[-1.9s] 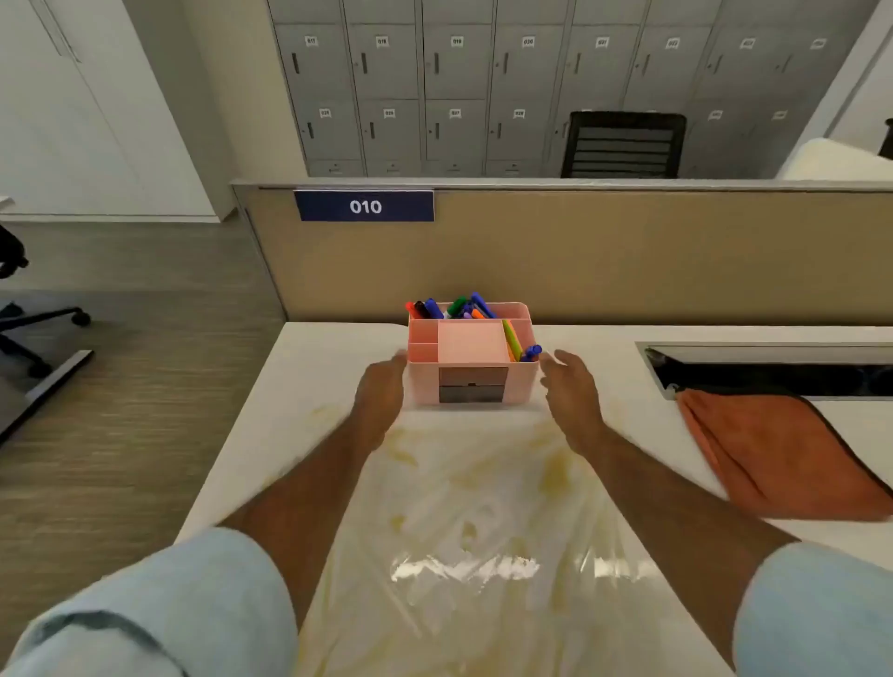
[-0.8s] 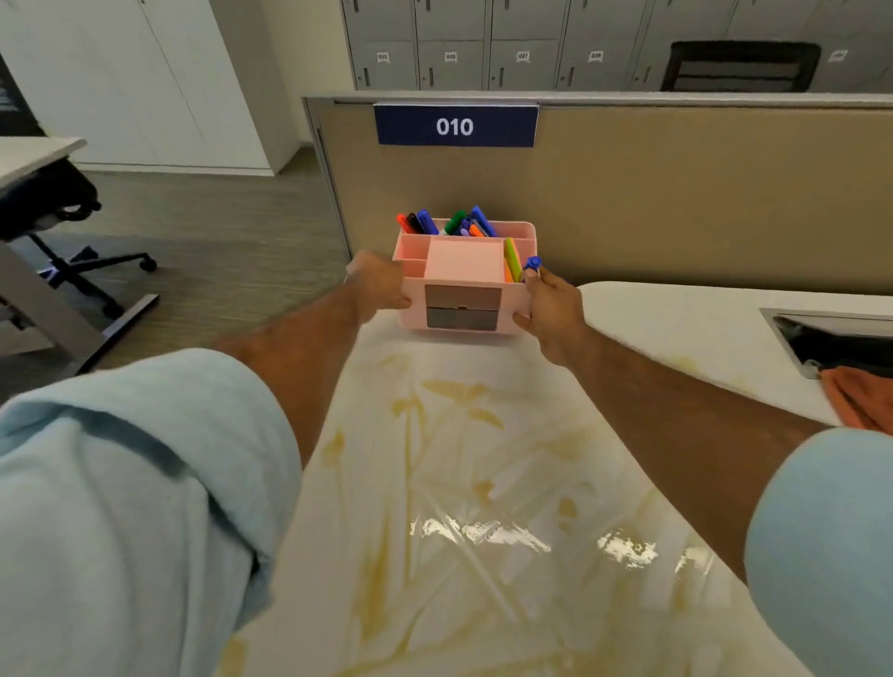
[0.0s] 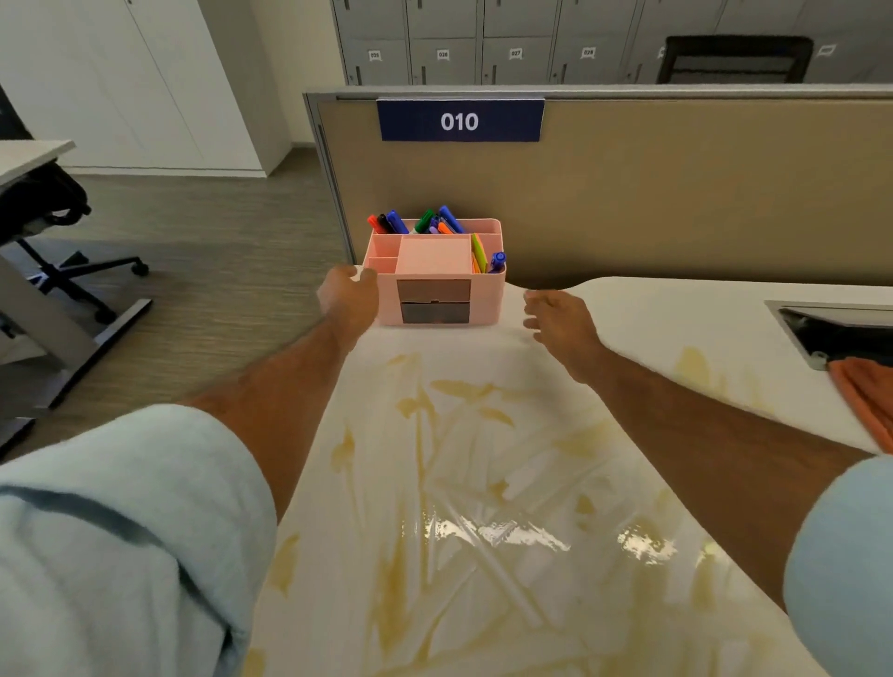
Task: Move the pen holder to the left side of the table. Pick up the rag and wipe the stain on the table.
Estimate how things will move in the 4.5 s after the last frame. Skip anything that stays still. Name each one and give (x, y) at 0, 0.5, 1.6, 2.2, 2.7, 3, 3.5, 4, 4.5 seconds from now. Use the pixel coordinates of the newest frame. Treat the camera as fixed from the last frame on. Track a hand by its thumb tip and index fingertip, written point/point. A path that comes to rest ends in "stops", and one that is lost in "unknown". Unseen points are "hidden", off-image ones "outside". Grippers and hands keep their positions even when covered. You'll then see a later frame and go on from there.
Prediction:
orange rag with black trim: (868, 395) (868, 395) outside outside outside (746, 474) (696, 493) (690, 485) (703, 448)
left hand: (363, 274)/(360, 281) (508, 416)/(525, 409) outside outside outside (822, 587)/(782, 475) (518, 614)/(512, 541) (505, 541)/(499, 481) (438, 534)/(426, 480)
right hand: (528, 291)/(525, 297) (737, 411)/(717, 408) outside outside unknown

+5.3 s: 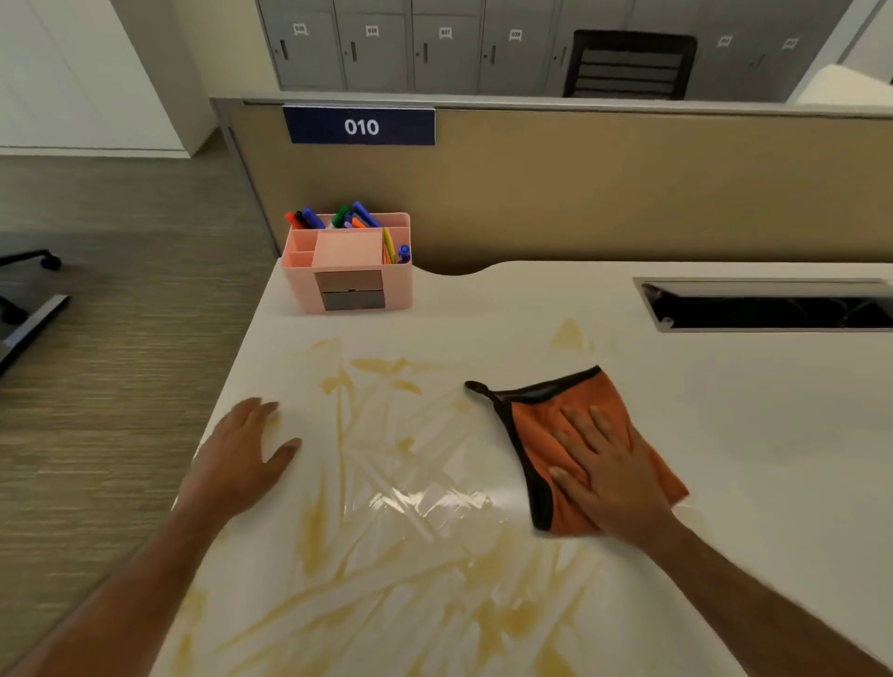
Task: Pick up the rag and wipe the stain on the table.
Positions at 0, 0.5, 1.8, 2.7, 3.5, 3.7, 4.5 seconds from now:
orange rag with black trim: (586, 451) (563, 416) (519, 366) (553, 397) (518, 385) (461, 372) (377, 392)
left hand: (296, 443)/(272, 406) (282, 443)/(272, 408) stops
right hand: (554, 465)/(555, 426) (539, 429)/(537, 388) (493, 383)/(495, 344) (527, 411)/(526, 372) (477, 400)/(496, 352) (417, 390)/(437, 344) (361, 418)/(355, 376)

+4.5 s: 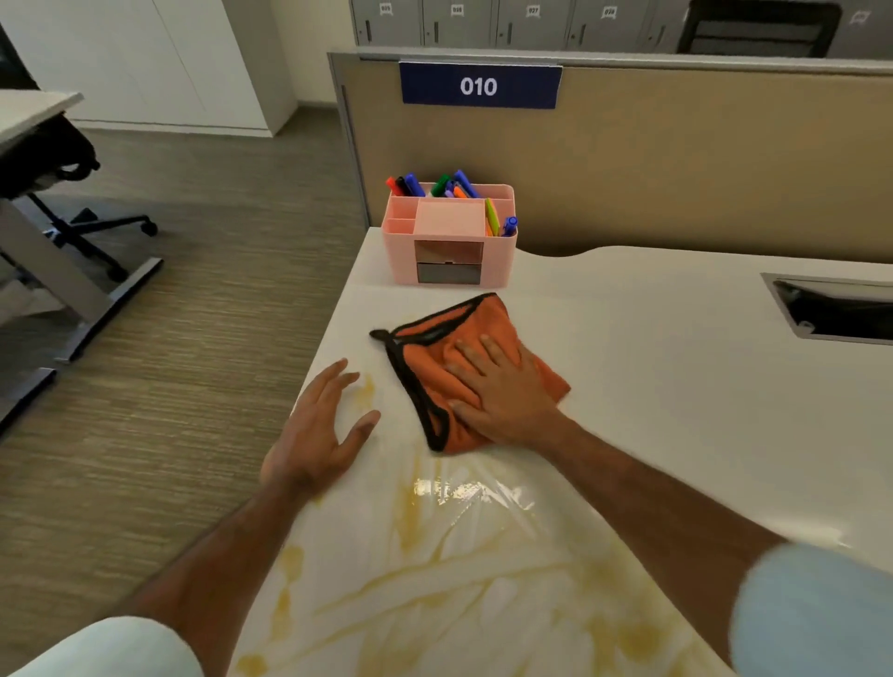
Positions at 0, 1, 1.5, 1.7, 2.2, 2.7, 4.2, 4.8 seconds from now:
orange rag with black trim: (469, 373) (476, 372) (455, 395) (381, 395) (426, 403) (445, 428) (333, 617) (305, 655)
left hand: (373, 411)/(357, 373) (365, 419)/(350, 373) (312, 480)/(297, 426) (294, 509)/(278, 449) (270, 564)/(259, 497) (262, 625)/(249, 542) outside outside
right hand: (452, 399)/(446, 354) (418, 391)/(443, 344) (418, 414)/(433, 355) (322, 436)/(345, 373) (368, 434)/(390, 375) (397, 458)/(415, 406) outside/(289, 621) outside

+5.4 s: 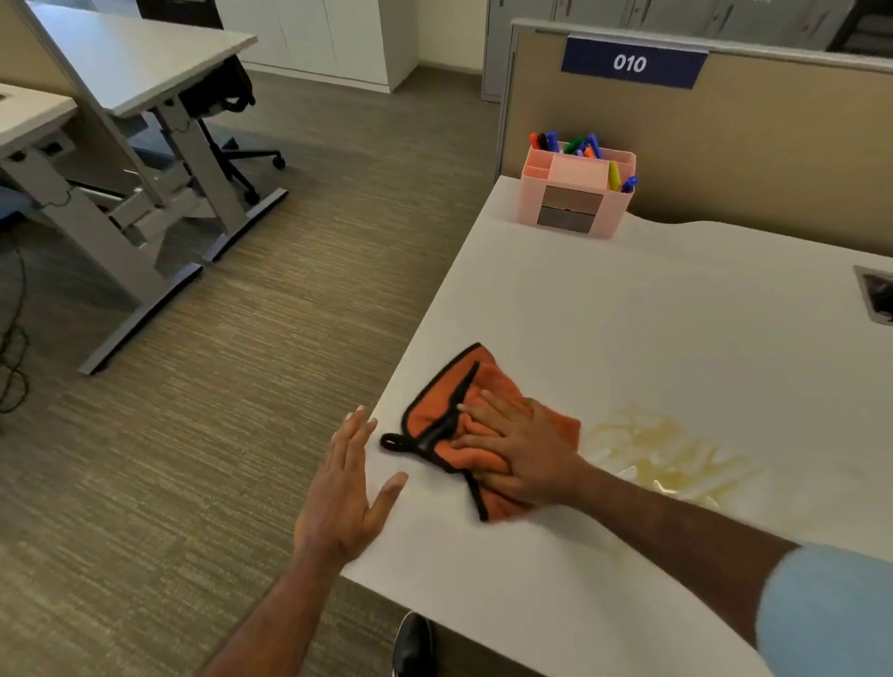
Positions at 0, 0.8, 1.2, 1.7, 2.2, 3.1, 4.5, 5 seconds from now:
orange rag with black trim: (483, 434) (473, 348) (499, 325) (601, 329) (557, 312) (625, 450) (677, 579) (642, 526)
left hand: (401, 470)/(372, 419) (404, 467)/(370, 417) (410, 471)/(380, 425) (459, 410)/(438, 371) (462, 408)/(450, 374) (464, 415)/(447, 385) (463, 415)/(448, 387) (539, 402)/(515, 366)
right hand: (476, 472)/(455, 441) (457, 373)/(438, 348) (469, 344)/(461, 317) (576, 337)/(574, 318) (530, 327)/(533, 303) (627, 480)/(605, 446) (681, 641)/(653, 592) (619, 578)/(603, 535)

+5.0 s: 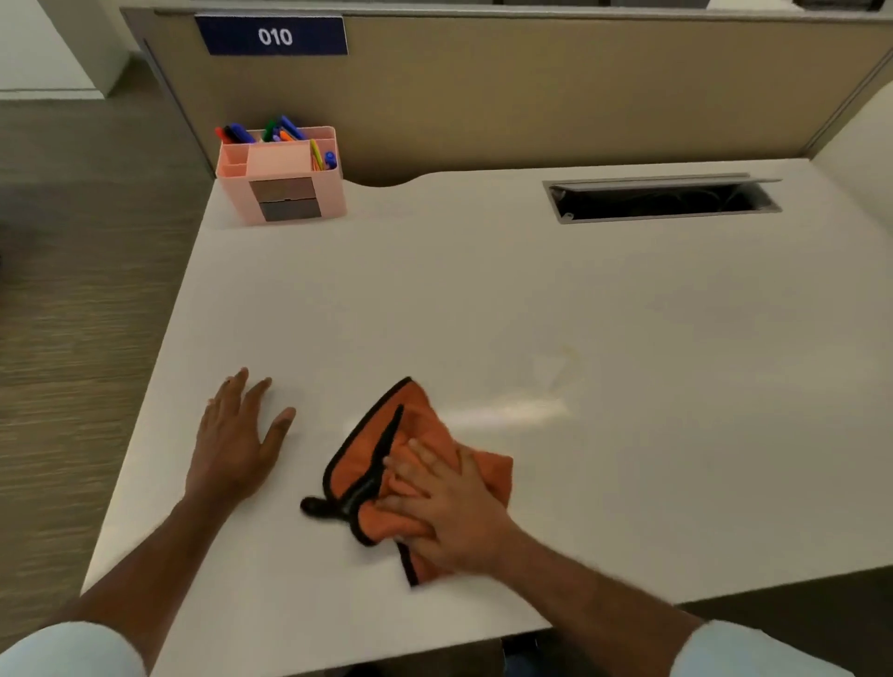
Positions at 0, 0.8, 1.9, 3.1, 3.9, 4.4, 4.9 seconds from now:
orange rag with black trim: (413, 477) (497, 455) (605, 454) (514, 206) (570, 278) (518, 359) (447, 335)
left hand: (287, 411)/(266, 381) (341, 369)/(323, 360) (433, 317)/(415, 297) (428, 317)/(420, 296) (427, 314)/(418, 295) (428, 315)/(417, 296) (379, 317)/(369, 298)
right hand: (401, 534)/(385, 503) (489, 500)/(472, 473) (587, 480)/(571, 442) (478, 204)/(497, 186) (535, 283)/(550, 259) (494, 395)/(493, 350) (419, 348)/(417, 322)

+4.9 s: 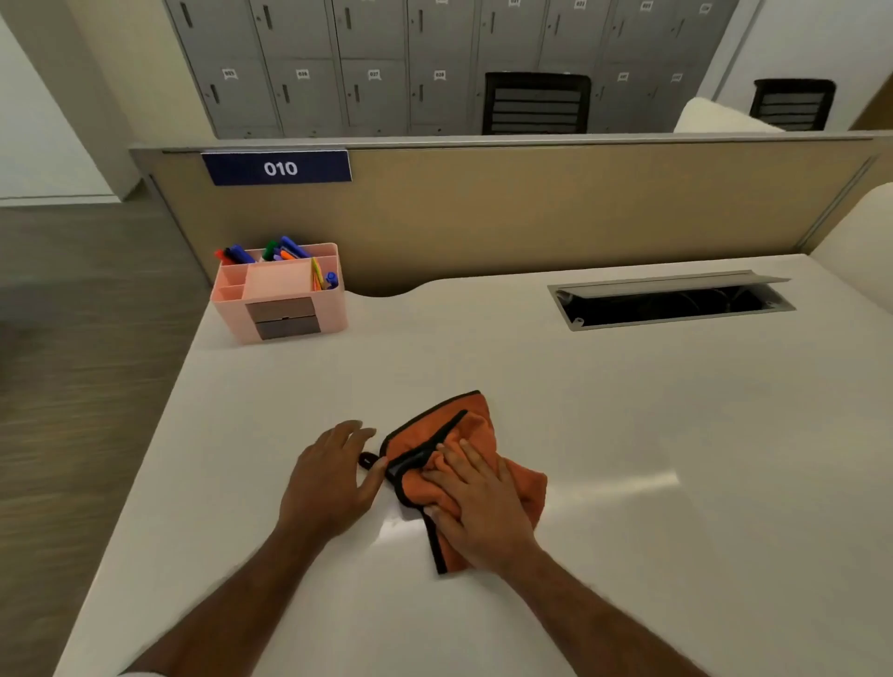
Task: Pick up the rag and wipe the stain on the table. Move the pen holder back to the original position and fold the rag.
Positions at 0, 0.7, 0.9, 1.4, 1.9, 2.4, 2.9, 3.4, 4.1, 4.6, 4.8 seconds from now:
pink pen holder with markers: (280, 293) (280, 293) (280, 293) (280, 293) (280, 293) (279, 292) (369, 299) (389, 310) stops
orange rag with black trim: (459, 477) (499, 440) (528, 415) (368, 450) (366, 470) (366, 470) (366, 470) (366, 470) (401, 493) (589, 405) (653, 380)
left hand: (381, 461)/(369, 434) (288, 487)/(277, 453) (295, 465)/(279, 440) (288, 407)/(269, 387) (228, 327)/(234, 347) (233, 292)/(228, 298) (307, 307)/(309, 308) (327, 315)/(323, 324) (415, 461)/(437, 432) (547, 381)/(549, 358) (614, 355)/(613, 335)
right hand: (428, 499)/(424, 461) (468, 453)/(470, 426) (494, 416)/(505, 394) (331, 481)/(333, 441) (360, 328)/(368, 341) (318, 280)/(328, 289) (419, 290)/(424, 297) (441, 324)/(457, 325) (448, 472)/(451, 458) (648, 380)/(649, 366) (716, 353)/(716, 336)

